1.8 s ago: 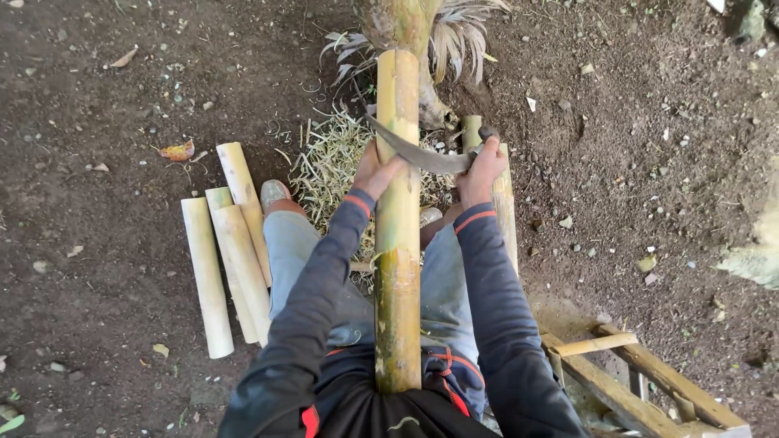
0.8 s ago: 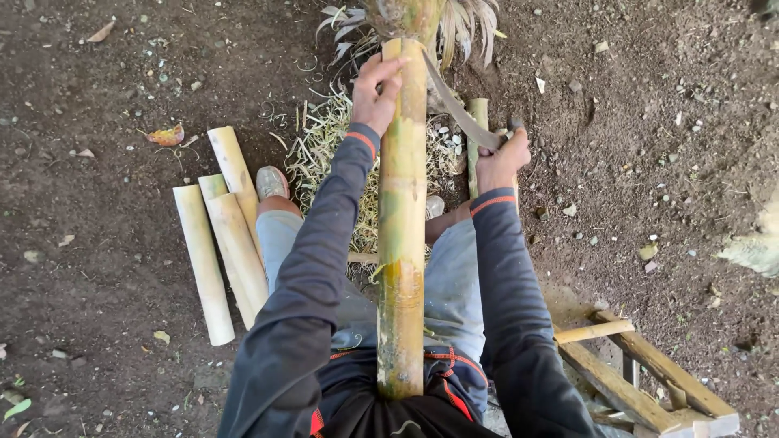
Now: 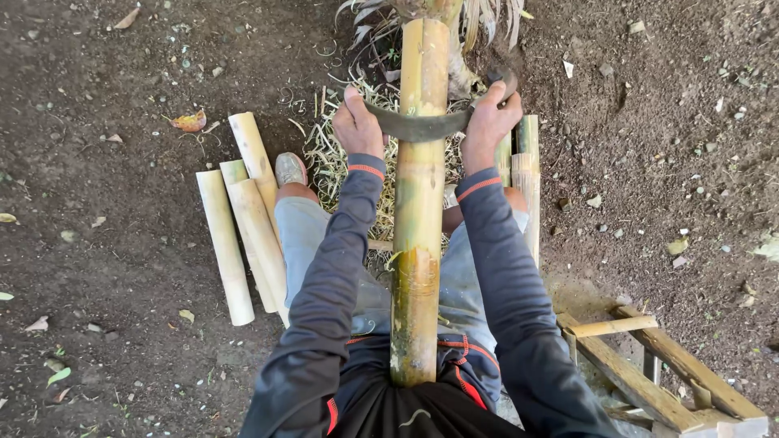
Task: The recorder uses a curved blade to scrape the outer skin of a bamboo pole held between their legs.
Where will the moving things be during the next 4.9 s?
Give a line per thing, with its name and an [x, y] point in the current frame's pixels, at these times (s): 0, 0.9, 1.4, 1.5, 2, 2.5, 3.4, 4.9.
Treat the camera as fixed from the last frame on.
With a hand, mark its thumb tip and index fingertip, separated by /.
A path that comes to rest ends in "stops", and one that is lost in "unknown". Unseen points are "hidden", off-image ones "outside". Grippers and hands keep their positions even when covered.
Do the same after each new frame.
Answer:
curved metal blade: [424, 128] [429, 66] [433, 28] [431, 33] [427, 121] [422, 73] [421, 66] [417, 49]
left hand: [353, 88]/[378, 116] [356, 35]/[375, 60] [358, 2]/[368, 21] [358, 2]/[367, 19] [355, 91]/[372, 114] [352, 45]/[371, 67] [346, 34]/[358, 54] [347, 11]/[355, 33]
right hand: [501, 83]/[492, 88] [513, 12]/[511, 19] outside outside/[501, 2] [498, 71]/[490, 76] [501, 22]/[500, 25] [491, 24]/[482, 31] [488, 16]/[487, 30]

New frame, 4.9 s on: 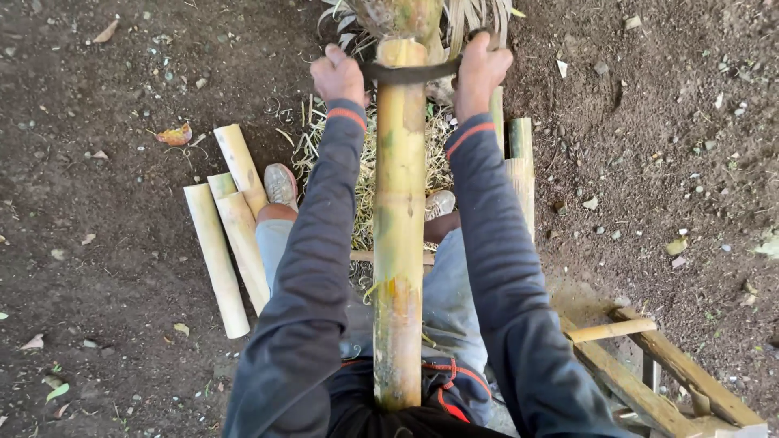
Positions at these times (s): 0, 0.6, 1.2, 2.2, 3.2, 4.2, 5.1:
curved metal blade: [409, 74] [408, 151] [415, 68] [406, 143] [407, 72] [400, 104] [402, 64]
left hand: [330, 41]/[342, 61] [329, 117]/[350, 146] [336, 26]/[356, 58] [330, 109]/[353, 136] [328, 31]/[332, 51] [326, 56]/[339, 86] [330, 22]/[335, 43]
right hand: [486, 34]/[485, 46] [482, 102]/[472, 108] [493, 26]/[496, 38] [481, 93]/[470, 98] [484, 33]/[481, 46] [471, 68]/[461, 78] [468, 40]/[469, 49]

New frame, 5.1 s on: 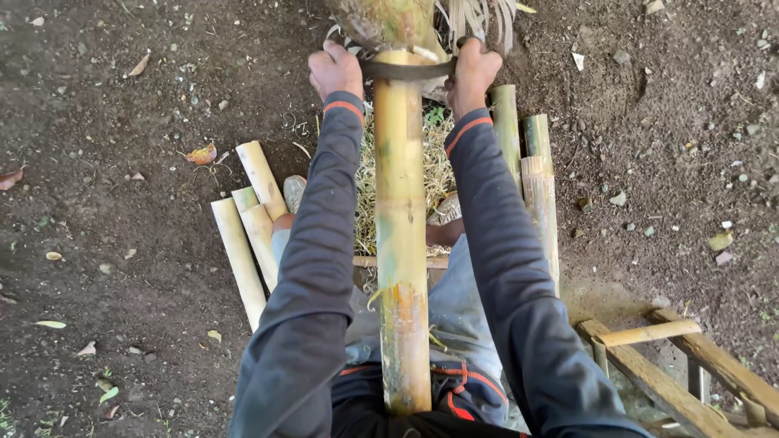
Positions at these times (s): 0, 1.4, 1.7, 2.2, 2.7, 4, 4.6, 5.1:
curved metal blade: [405, 72] [405, 74] [403, 64] [398, 132] [397, 119] [406, 149] [411, 149] [412, 151]
long thick bamboo pole: [402, 229] [402, 229] [402, 229] [402, 229] [402, 229] [402, 229] [399, 246] [397, 241]
left hand: [329, 38]/[336, 57] [327, 29]/[341, 63] [324, 30]/[338, 57] [327, 95]/[337, 123] [326, 75]/[339, 108] [340, 118]/[350, 145] [399, 208]/[400, 183] [387, 208]/[387, 176]
right hand: [472, 41]/[475, 50] [464, 33]/[457, 45] [455, 19]/[448, 20] [461, 92]/[451, 107] [456, 75]/[445, 82] [475, 101]/[462, 109] [494, 101]/[481, 111] [500, 96]/[489, 102]

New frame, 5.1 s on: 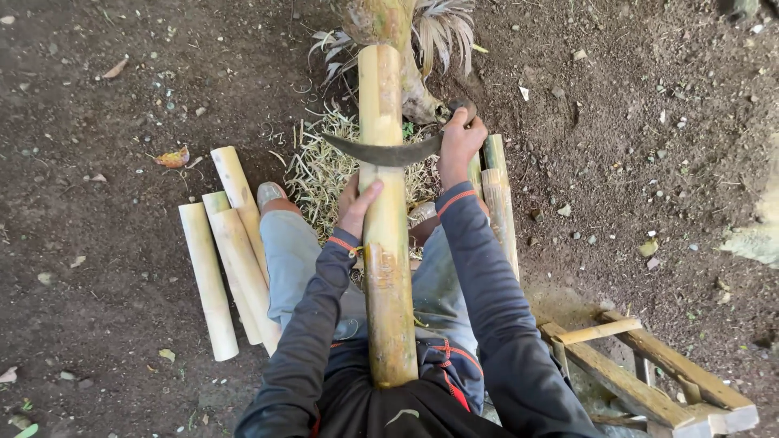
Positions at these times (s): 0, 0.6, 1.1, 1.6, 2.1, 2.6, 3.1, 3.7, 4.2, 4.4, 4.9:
curved metal blade: [393, 156] [390, 160] [388, 101] [389, 80] [386, 149] [384, 133] [383, 83] [382, 131] [381, 95] [384, 102] [386, 166]
left hand: [377, 187]/[374, 168] [331, 145]/[344, 160] [328, 85]/[339, 103] [323, 67]/[333, 85] [320, 130]/[335, 149] [318, 113]/[335, 136] [316, 60]/[326, 78] [317, 124]/[331, 140] [314, 81]/[327, 98] [315, 77]/[333, 96] [322, 143]/[335, 170]
right hand: [463, 109]/[455, 116] [456, 104]/[454, 110] [456, 50]/[464, 59] [453, 32]/[455, 47] [448, 100]/[443, 106] [446, 83]/[442, 87] [444, 33]/[446, 42] [439, 75]/[443, 83] [441, 43]/[447, 54] [446, 51]/[455, 59] [448, 116]/[443, 124]

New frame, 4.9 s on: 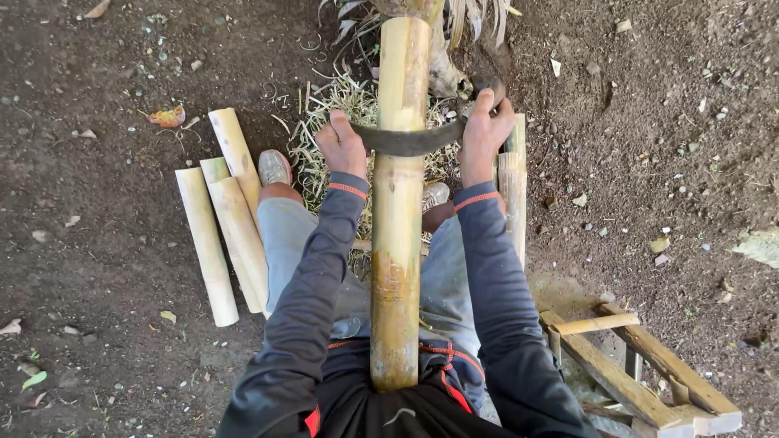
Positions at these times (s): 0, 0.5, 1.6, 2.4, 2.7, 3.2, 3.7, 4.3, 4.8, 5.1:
curved metal blade: [408, 144] [409, 102] [407, 81] [402, 80] [407, 41] [404, 102] [401, 126] [407, 46] [400, 84] [395, 161]
left hand: [336, 111]/[349, 142] [334, 71]/[352, 102] [329, 45]/[342, 68] [323, 42]/[338, 66] outside/[345, 30] [332, 59]/[343, 91] [330, 86]/[339, 120] [333, 3]/[349, 34] [332, 40]/[334, 64] [331, 118]/[336, 148]
right hand: [488, 89]/[479, 97] [492, 46]/[481, 56] [490, 34]/[482, 42] [480, 33]/[472, 45] outside/[479, 16] [479, 61]/[470, 74] [477, 84]/[465, 94] [482, 9]/[475, 23] [470, 52]/[463, 69] [464, 114]/[452, 123]

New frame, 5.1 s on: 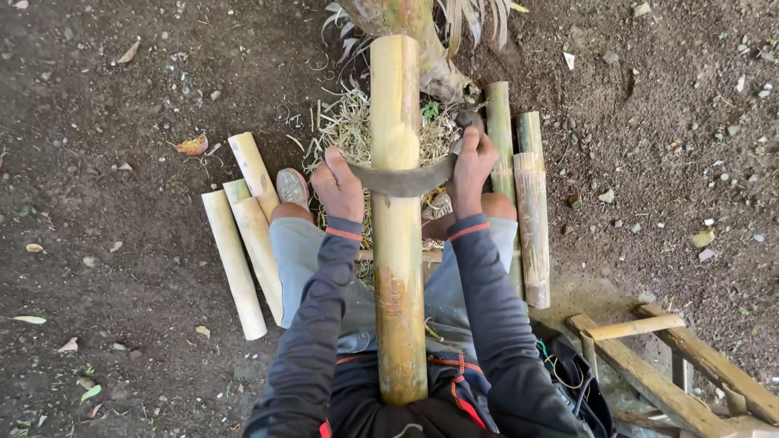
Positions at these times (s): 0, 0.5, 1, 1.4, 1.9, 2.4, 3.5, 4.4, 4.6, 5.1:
curved metal blade: [403, 183] [399, 122] [409, 59] [401, 51] [405, 59] [393, 158] [403, 51] [396, 141] [394, 113] [402, 46]
left hand: [333, 148]/[342, 175] [319, 85]/[334, 118] [329, 14]/[342, 48] [322, 17]/[338, 47] [323, 19]/[334, 46] [327, 121]/[335, 151] [330, 14]/[346, 45] [324, 99]/[333, 132] [324, 66]/[331, 98] outside/[337, 24]
right hand: [474, 127]/[462, 137] [471, 69]/[461, 83] [483, 12]/[476, 26] [470, 6]/[463, 21] [471, 25]/[471, 37] [461, 116]/[448, 127] [460, 15]/[464, 27] [460, 103]/[448, 102] [465, 77]/[453, 82] [465, 13]/[459, 25]

